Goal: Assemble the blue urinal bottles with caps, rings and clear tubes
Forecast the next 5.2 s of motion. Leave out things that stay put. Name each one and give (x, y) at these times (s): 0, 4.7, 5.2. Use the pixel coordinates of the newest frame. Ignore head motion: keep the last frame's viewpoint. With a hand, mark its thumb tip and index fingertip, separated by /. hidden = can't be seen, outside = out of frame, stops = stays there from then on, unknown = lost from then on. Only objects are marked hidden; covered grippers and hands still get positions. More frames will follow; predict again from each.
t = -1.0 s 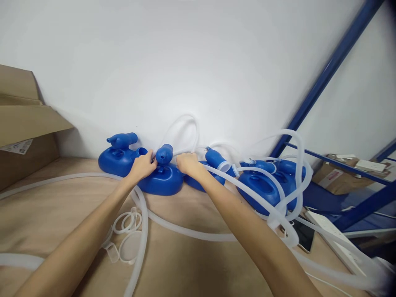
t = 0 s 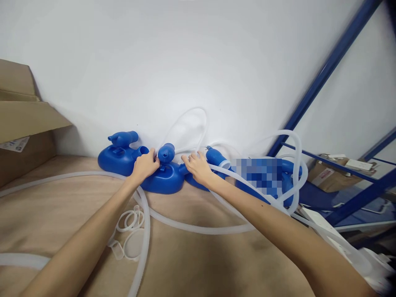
clear corrugated tube: (238, 177) (245, 145) (207, 192)
right hand: (194, 168)/(183, 157) (282, 166)/(265, 161) (242, 205)/(227, 195)

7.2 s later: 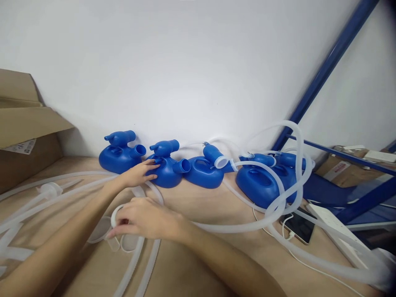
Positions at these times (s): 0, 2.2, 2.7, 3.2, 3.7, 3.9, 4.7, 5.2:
blue urinal bottle with funnel: (165, 172) (135, 157) (126, 161) stops
blue urinal bottle: (205, 173) (208, 174) (204, 178) (205, 179) (207, 180) (207, 180) (209, 180) (212, 181)
blue funnel attachment: (213, 154) (224, 155) (216, 158) stops
white plastic ring: (116, 216) (102, 273) stops
translucent cap with ring: (221, 163) (236, 161) (229, 164) (228, 163) (229, 165) stops
left hand: (158, 176)/(160, 165) (136, 165)/(126, 155) (126, 170)/(118, 156) unknown
right hand: (101, 236)/(122, 232) (226, 165)/(227, 152) (219, 169)/(219, 154) (217, 165)/(219, 155) (216, 170)/(215, 152) stops

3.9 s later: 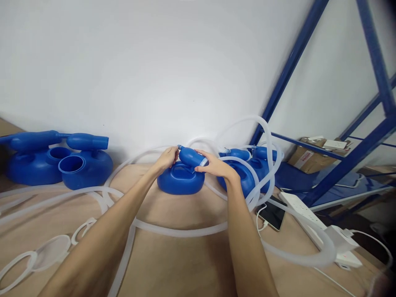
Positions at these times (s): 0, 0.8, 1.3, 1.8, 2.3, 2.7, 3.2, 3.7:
blue funnel attachment: (191, 157) (189, 156) (188, 157) (189, 157) (191, 158) (192, 153) (161, 171) (128, 188)
translucent cap with ring: (203, 163) (202, 161) (202, 160) (205, 157) (208, 149) (212, 144) (177, 155) (148, 167)
left hand: (182, 148)/(181, 149) (177, 141)/(177, 142) (171, 145)/(170, 146) (182, 160)/(183, 153) (183, 167)/(178, 165) (175, 161)/(167, 164) (163, 188)/(167, 159) (136, 205)/(140, 173)
right hand: (193, 168)/(192, 149) (194, 168)/(191, 149) (194, 168)/(191, 151) (195, 162)/(195, 149) (198, 150)/(202, 145) (201, 143)/(203, 135) (168, 152)/(170, 154) (133, 155)/(134, 162)

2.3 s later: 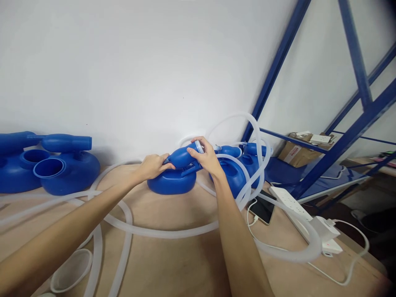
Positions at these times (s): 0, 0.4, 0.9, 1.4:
blue funnel attachment: (183, 157) (181, 151) (149, 171) (105, 192)
translucent cap with ring: (199, 148) (202, 142) (165, 154) (128, 168)
left hand: (175, 166)/(169, 165) (165, 161)/(158, 164) (151, 189)/(156, 159) (117, 210)/(125, 175)
right hand: (188, 149)/(192, 144) (189, 141)/(192, 133) (154, 151)/(157, 153) (113, 155)/(116, 163)

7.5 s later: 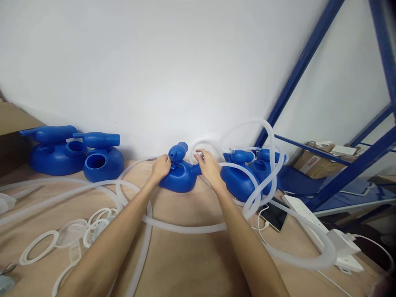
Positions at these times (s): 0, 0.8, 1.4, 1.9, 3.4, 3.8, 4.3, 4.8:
blue urinal bottle: (178, 177) (170, 177) (161, 177) hidden (159, 172) (160, 167) (152, 154) (144, 151)
blue funnel attachment: (178, 152) (172, 151) (161, 150) hidden (161, 148) (161, 145) (153, 129) (140, 127)
clear corrugated tube: (189, 229) (189, 229) (189, 229) (189, 229) (189, 229) (189, 229) (189, 229) (224, 237)
white plastic ring: hidden (194, 168) (182, 169) (180, 170) hidden hidden (64, 278) (64, 278)
left hand: (174, 161)/(171, 157) (167, 159)/(165, 156) (160, 157)/(157, 154) unknown
right hand: (196, 154)/(196, 150) (202, 173)/(193, 158) (183, 178)/(185, 171) (178, 165)/(183, 175) (166, 198)/(166, 188) (232, 173)/(238, 157) (227, 168)/(227, 164) (139, 226)/(134, 219)

